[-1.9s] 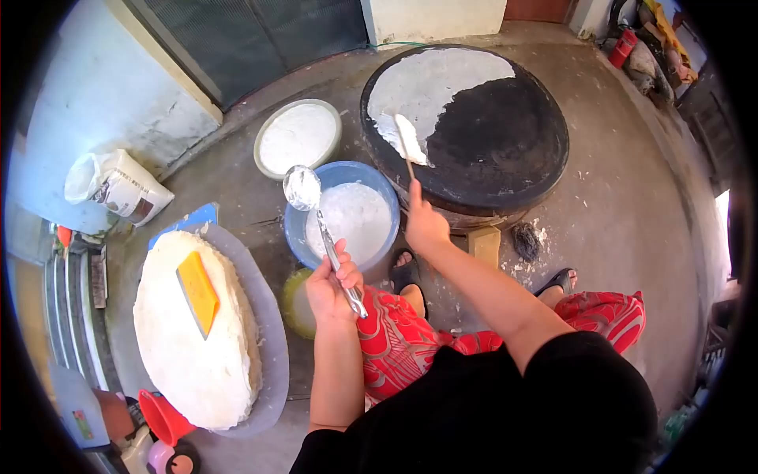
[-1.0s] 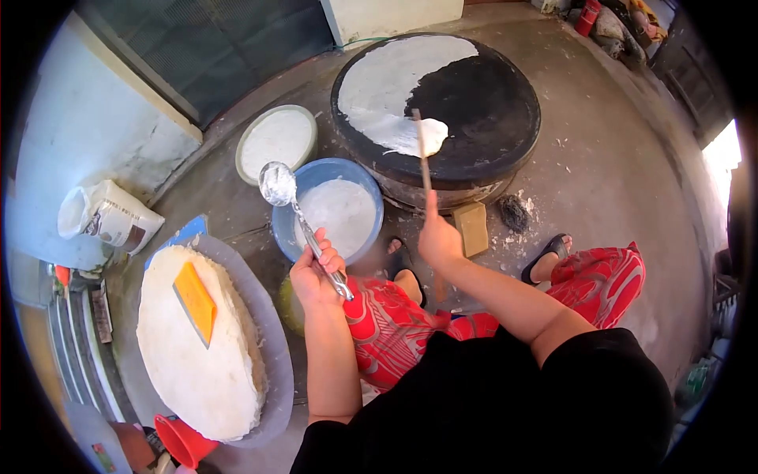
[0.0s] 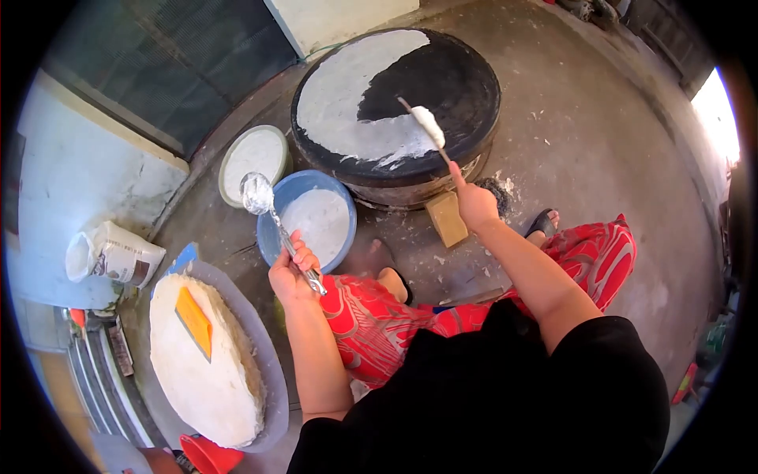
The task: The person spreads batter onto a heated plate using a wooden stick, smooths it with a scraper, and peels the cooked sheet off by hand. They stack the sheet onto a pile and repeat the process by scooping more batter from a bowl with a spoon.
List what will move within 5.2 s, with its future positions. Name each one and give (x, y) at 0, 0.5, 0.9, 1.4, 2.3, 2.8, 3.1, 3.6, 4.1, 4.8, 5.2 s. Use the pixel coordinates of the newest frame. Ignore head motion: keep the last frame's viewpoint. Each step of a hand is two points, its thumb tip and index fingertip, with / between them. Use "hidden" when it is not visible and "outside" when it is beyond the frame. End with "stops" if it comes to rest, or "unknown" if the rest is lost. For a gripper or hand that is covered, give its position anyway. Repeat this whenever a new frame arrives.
wooden spreading stick: (438, 147) (473, 135) (490, 115) (489, 92) (466, 61) (449, 37) (476, 52) (450, 69) (452, 65) (426, 84) (418, 103)
metal ladle: (282, 231) (289, 226) (297, 216) (309, 204) (320, 185) (320, 177) (319, 182) (312, 197) (309, 203) (302, 209) (300, 209)
left hand: (283, 245)/(295, 232) (287, 241)/(302, 227) (295, 234)/(311, 220) (308, 222)/(321, 207) (317, 204)/(330, 190) (317, 199)/(331, 184) (317, 202)/(330, 187) (312, 216)/(325, 201) (310, 222)/(324, 208) (304, 228)/(317, 212) (304, 229)/(316, 214)
right hand: (463, 199)/(455, 163) (496, 173)/(490, 151) (515, 153)/(506, 133) (519, 126)/(508, 109) (500, 77)/(484, 66) (468, 50)/(453, 42) (494, 68)/(487, 66) (474, 77)/(465, 76) (462, 81)/(456, 80) (456, 93)/(449, 95) (460, 101)/(449, 102)

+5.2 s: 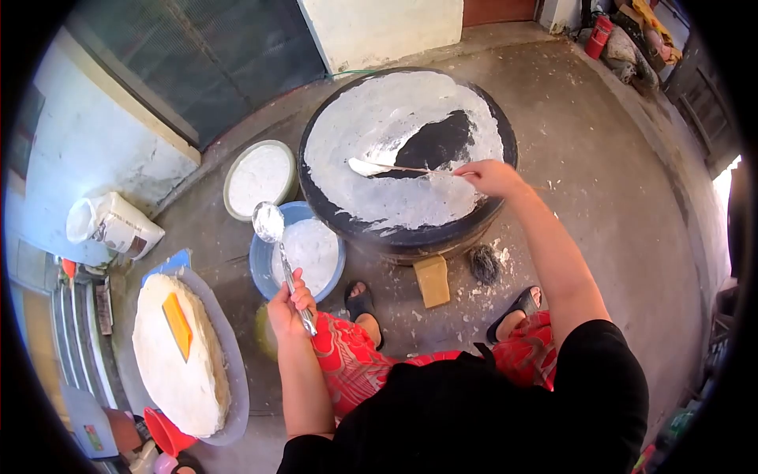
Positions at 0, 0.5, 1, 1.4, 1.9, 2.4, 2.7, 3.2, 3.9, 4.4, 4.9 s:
wooden spreading stick: (424, 171) (420, 183) (452, 163) (468, 161) (487, 167) (517, 157) (500, 176) (499, 197) (442, 214) (430, 222) (410, 232)
metal ladle: (284, 263) (285, 266) (283, 264) (286, 264) (287, 264) (293, 261) (297, 258) (302, 258) (308, 259) (331, 259) (355, 230)
left hand: (285, 282)/(298, 271) (283, 283)/(297, 272) (283, 281)/(297, 270) (284, 281)/(299, 270) (284, 278)/(300, 268) (289, 277)/(305, 265) (294, 274)/(309, 264) (297, 275)/(314, 266) (302, 278)/(319, 272) (325, 283)/(339, 282) (359, 248)/(368, 256)
right hand: (468, 179)/(457, 176) (446, 216)/(438, 196) (475, 203)/(469, 181) (486, 209)/(483, 187) (503, 205)/(500, 187) (533, 183)/(526, 177) (522, 194)/(515, 186) (516, 215)/(508, 208) (464, 231)/(460, 222) (448, 239)/(443, 231) (423, 256)/(421, 244)

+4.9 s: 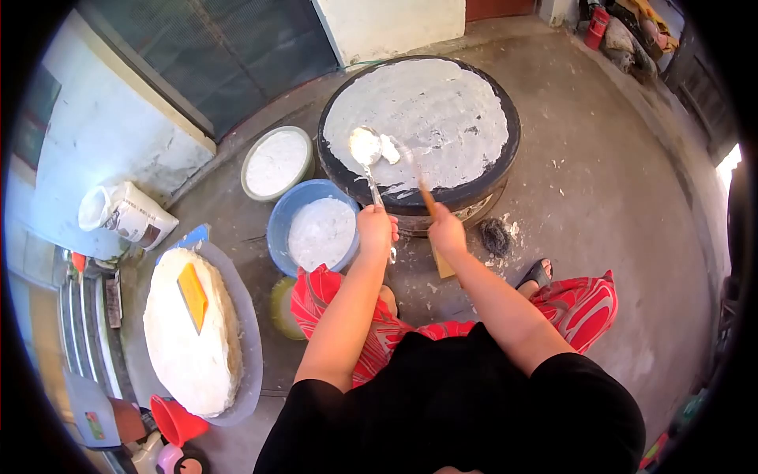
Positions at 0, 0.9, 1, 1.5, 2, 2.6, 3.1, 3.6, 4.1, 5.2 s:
wooden spreading stick: (425, 193) (448, 195) (408, 242) (476, 206) (478, 196) (497, 192) (485, 172) (500, 164) (485, 151) (489, 204)
metal ladle: (374, 190) (270, 232) (278, 244) (311, 260) (317, 255) stops
left hand: (379, 204)/(388, 212) (261, 252)/(280, 244) (269, 259)/(286, 256) (294, 273)/(306, 271) (305, 296)/(316, 286) (296, 314)/(305, 309) (290, 313)/(285, 301) (318, 306)/(296, 288) unknown
right hand: (438, 215)/(435, 206) (454, 224)/(449, 213) (440, 253)/(433, 240) (489, 226)/(481, 220) (488, 219)/(486, 211) (499, 212)/(504, 191) (495, 196)/(495, 183) (508, 185)/(503, 175) (500, 177)/(498, 165) (500, 231)/(499, 216)

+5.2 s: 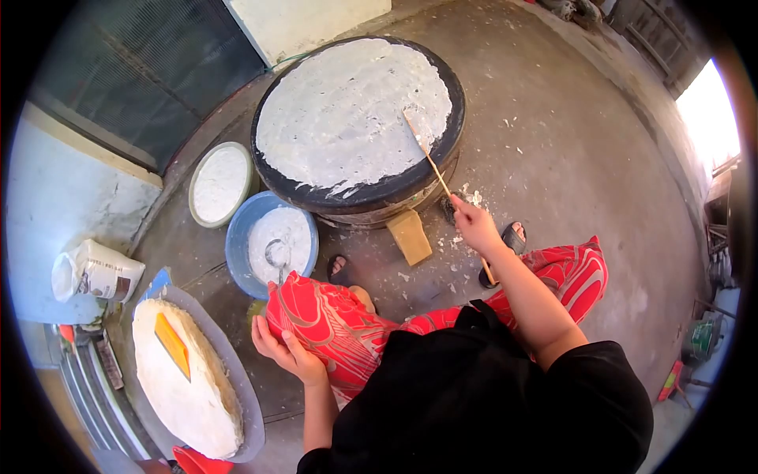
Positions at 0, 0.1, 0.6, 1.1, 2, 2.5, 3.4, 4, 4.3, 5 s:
wooden spreading stick: (443, 184) (464, 187) (441, 154) (424, 114) (399, 141) (351, 158) (274, 293) (272, 295) (272, 297) (273, 273)
right hand: (460, 211)/(457, 194) (471, 207)/(466, 195) (459, 183)/(454, 165) (435, 126)/(430, 115) (432, 158)/(423, 148) (386, 181)/(377, 164) (276, 282)/(275, 285) (282, 282)/(268, 290) (280, 284)/(270, 289) (302, 259)/(290, 255)

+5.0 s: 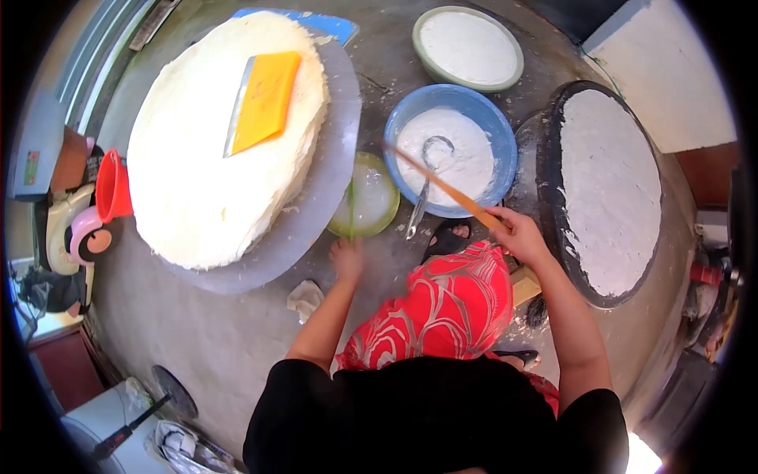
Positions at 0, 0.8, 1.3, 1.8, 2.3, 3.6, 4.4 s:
wooden spreading stick: (450, 190) (481, 175) stops
yellow scraper: (263, 102) (271, 93) (271, 90) (305, 56) (583, 320) (669, 207) (668, 176)
green plastic brush: (352, 209) (353, 229) stops
left hand: (359, 240)/(351, 238) (277, 141)/(248, 132) (267, 133)/(253, 134) (249, 103)/(247, 110) (567, 337)/(594, 330) (577, 264)/(576, 235) (576, 230)/(564, 210)
right hand: (496, 231)/(489, 211) (489, 281)/(490, 268) (495, 306)/(495, 292) (534, 312)/(538, 300) (586, 333)/(598, 315) (675, 215)/(685, 210) (677, 183)/(685, 171)

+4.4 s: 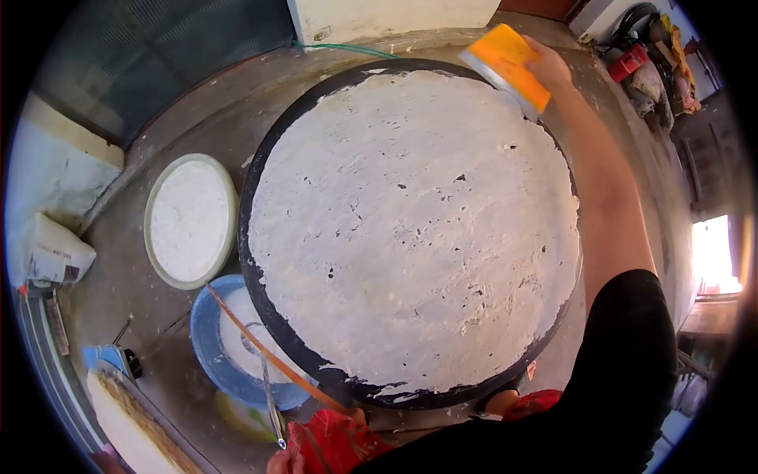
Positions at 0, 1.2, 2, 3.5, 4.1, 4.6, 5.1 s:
yellow scraper: (506, 70) outside (449, 447) outside outside outside outside
thin round white pancake sheet: (412, 228) (412, 228) (412, 228) (457, 211) (407, 191) (425, 212) (391, 239)
left hand: outside/(298, 456) outside outside (504, 400)/(505, 401) (314, 306)/(304, 313) (393, 421)/(381, 404) (309, 389)/(305, 393)
right hand: (528, 63)/(523, 35) outside/(429, 468) (462, 454)/(482, 433) outside outside outside outside

